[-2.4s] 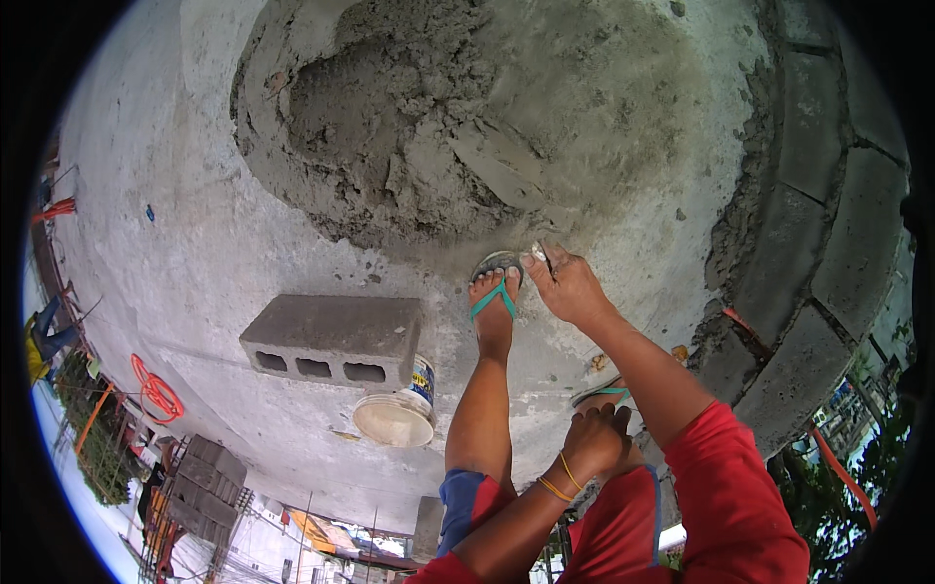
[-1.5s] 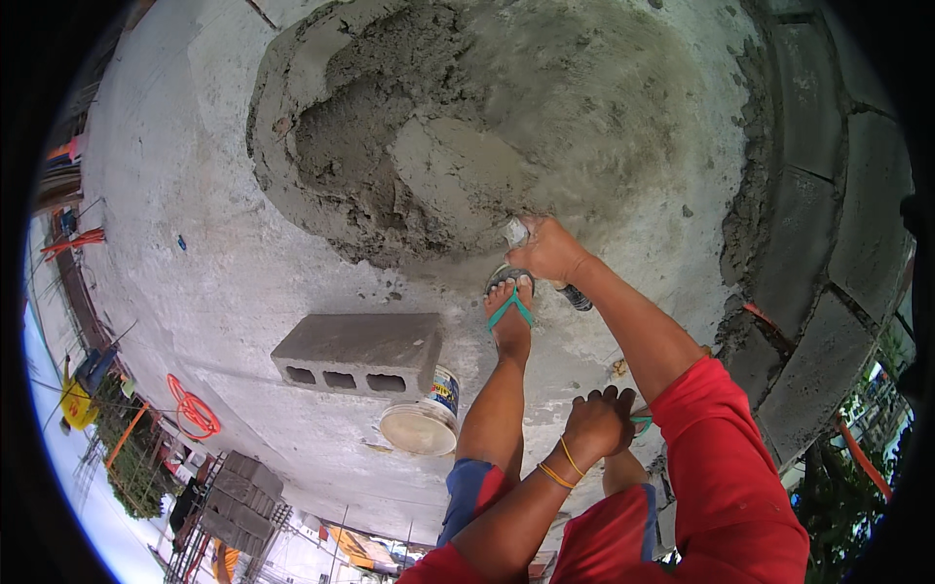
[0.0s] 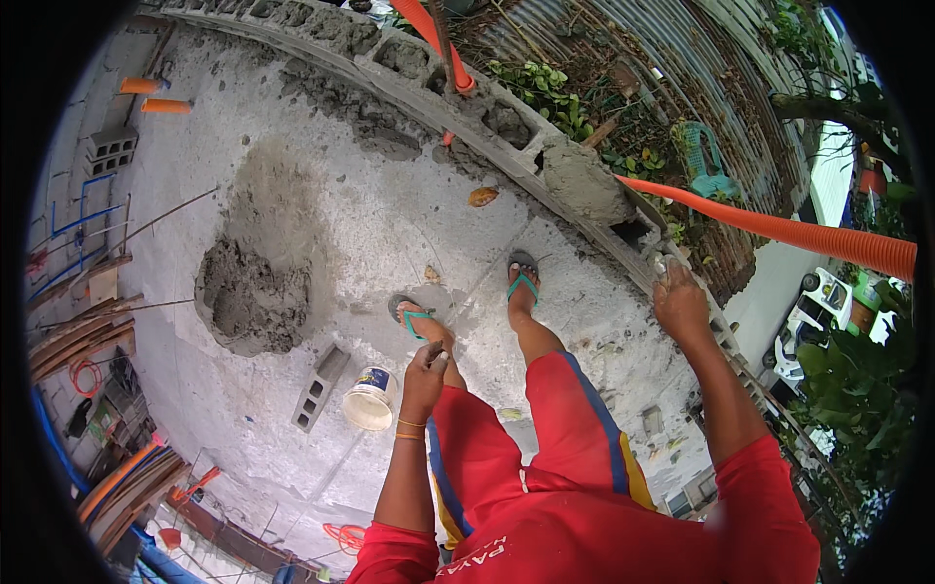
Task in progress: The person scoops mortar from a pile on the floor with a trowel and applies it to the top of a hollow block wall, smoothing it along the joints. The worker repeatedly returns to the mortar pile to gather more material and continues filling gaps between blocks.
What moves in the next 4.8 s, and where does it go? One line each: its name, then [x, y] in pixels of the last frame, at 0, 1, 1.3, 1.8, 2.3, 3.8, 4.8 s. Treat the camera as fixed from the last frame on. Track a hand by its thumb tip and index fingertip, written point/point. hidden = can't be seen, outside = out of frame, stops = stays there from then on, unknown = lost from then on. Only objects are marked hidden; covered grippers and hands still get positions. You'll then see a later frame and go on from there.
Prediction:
steel masonry trowel with black grip: [647, 251] [625, 278] [627, 294] [576, 277] [600, 295] [575, 244] [617, 285]
left hand: [444, 357]/[442, 345] [397, 388]/[397, 379] [403, 382]/[403, 371] [411, 374]/[410, 362] [445, 343]/[445, 333] [399, 366]/[400, 358] [400, 372]/[402, 361]
right hand: [660, 286]/[672, 265] [606, 308]/[621, 298] [604, 319]/[620, 313] [558, 312]/[582, 285] [584, 326]/[608, 303] [560, 279]/[588, 259] [589, 306]/[620, 296]

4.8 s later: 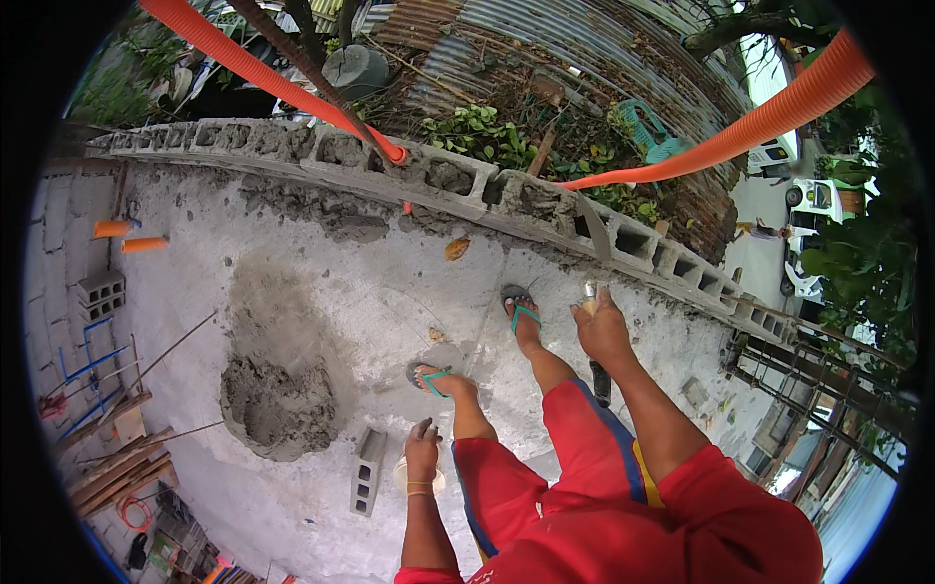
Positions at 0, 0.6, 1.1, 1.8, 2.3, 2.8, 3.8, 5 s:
steel masonry trowel with black grip: [595, 279] [552, 264] [534, 235] [385, 342] [325, 388] [316, 394] [318, 412] [666, 266]
left hand: [433, 428]/[432, 419] [441, 423]/[439, 415] [447, 415]/[444, 408] [413, 409]/[418, 405] [375, 418]/[378, 410] [372, 409]/[375, 401] [393, 413]/[390, 405] [448, 439]/[442, 430]
right hand: [576, 307]/[601, 287] [527, 287]/[548, 278] [523, 268]/[539, 247] [398, 357]/[397, 348] [332, 398]/[331, 388] [314, 403]/[323, 384] [318, 429]/[326, 407] [676, 290]/[683, 270]

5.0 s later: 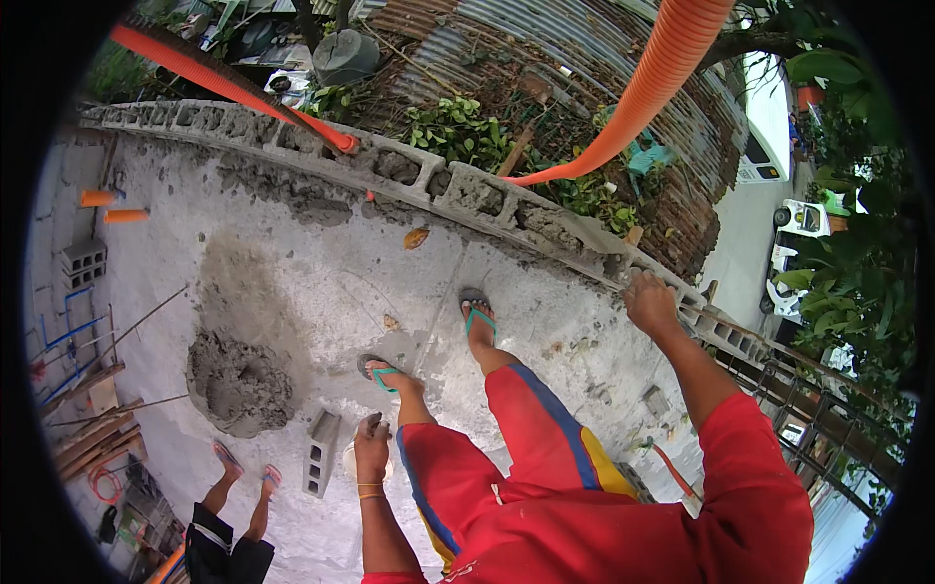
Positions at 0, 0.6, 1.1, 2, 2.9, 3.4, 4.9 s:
steel masonry trowel with black grip: [617, 269] [592, 285] [618, 312] [326, 343] [267, 352] [241, 337] [287, 390]
left hand: [383, 424]/[380, 414] [383, 428]/[379, 418] [378, 431]/[372, 418] [345, 414]/[346, 406] [328, 408]/[330, 400] [320, 391]/[323, 382] [358, 415]/[355, 405]
right hand: [625, 294]/[635, 275] [587, 313]/[605, 289] [604, 332]/[618, 320] [333, 368]/[344, 358] [279, 372]/[276, 349] [251, 343]/[250, 334] [294, 401]/[297, 390]

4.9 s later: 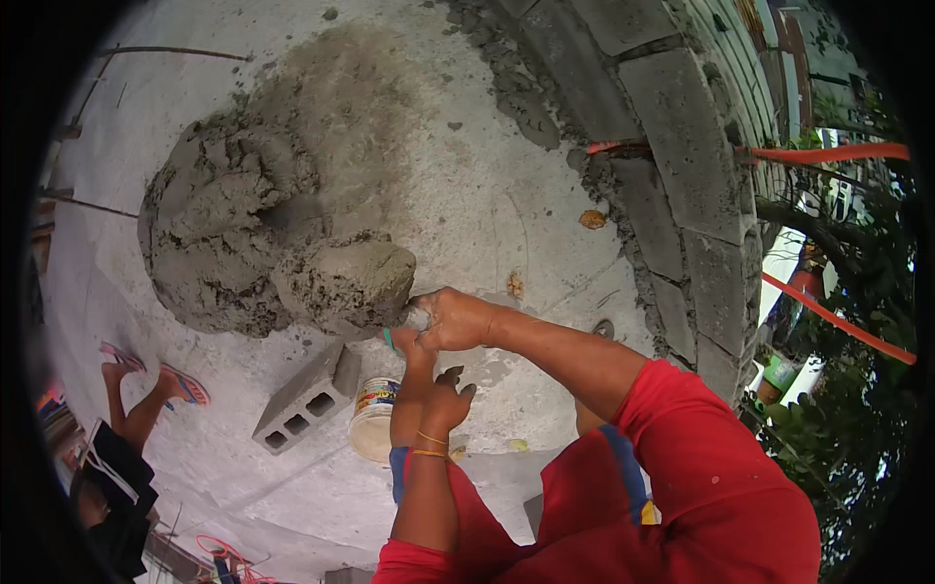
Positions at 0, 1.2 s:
steel masonry trowel with black grip: [406, 312] [751, 379]
left hand: [473, 387]/[459, 368] [667, 420]/[658, 406]
right hand: [422, 339]/[422, 319] [752, 392]/[753, 384]

